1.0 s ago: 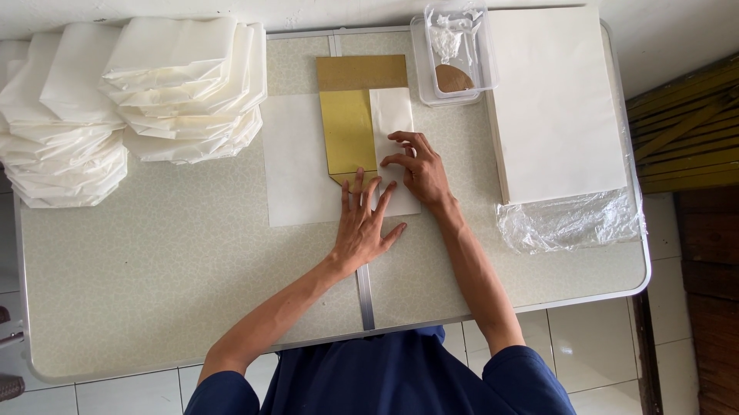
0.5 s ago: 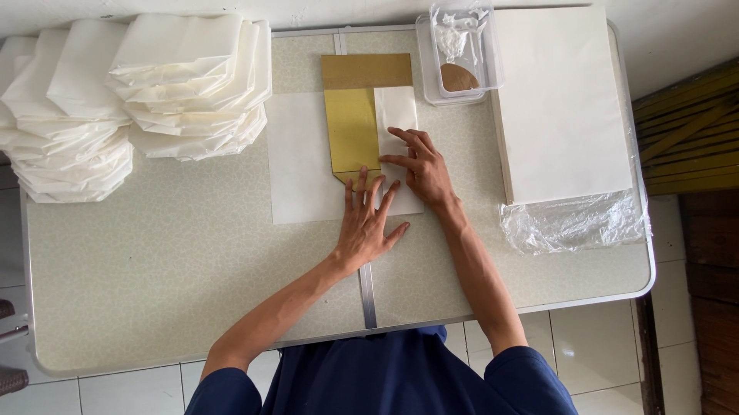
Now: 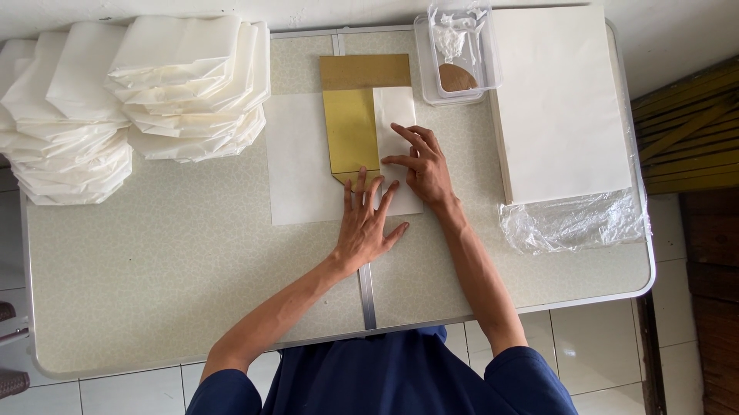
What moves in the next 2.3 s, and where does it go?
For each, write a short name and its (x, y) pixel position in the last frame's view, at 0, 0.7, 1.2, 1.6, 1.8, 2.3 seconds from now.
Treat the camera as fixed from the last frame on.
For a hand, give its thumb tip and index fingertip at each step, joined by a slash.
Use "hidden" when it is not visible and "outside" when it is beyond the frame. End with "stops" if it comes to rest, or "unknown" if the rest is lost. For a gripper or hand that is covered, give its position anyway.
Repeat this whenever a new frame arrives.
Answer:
left hand: (407, 226)/(398, 183) (402, 215)/(396, 185) (374, 189)/(372, 169) (372, 190)/(377, 173) (366, 184)/(371, 169) (367, 182)/(374, 165)
right hand: (412, 148)/(384, 163) (412, 164)/(384, 178) (415, 143)/(397, 142) (403, 150)/(392, 143) (401, 159)/(389, 130) (396, 157)/(383, 125)

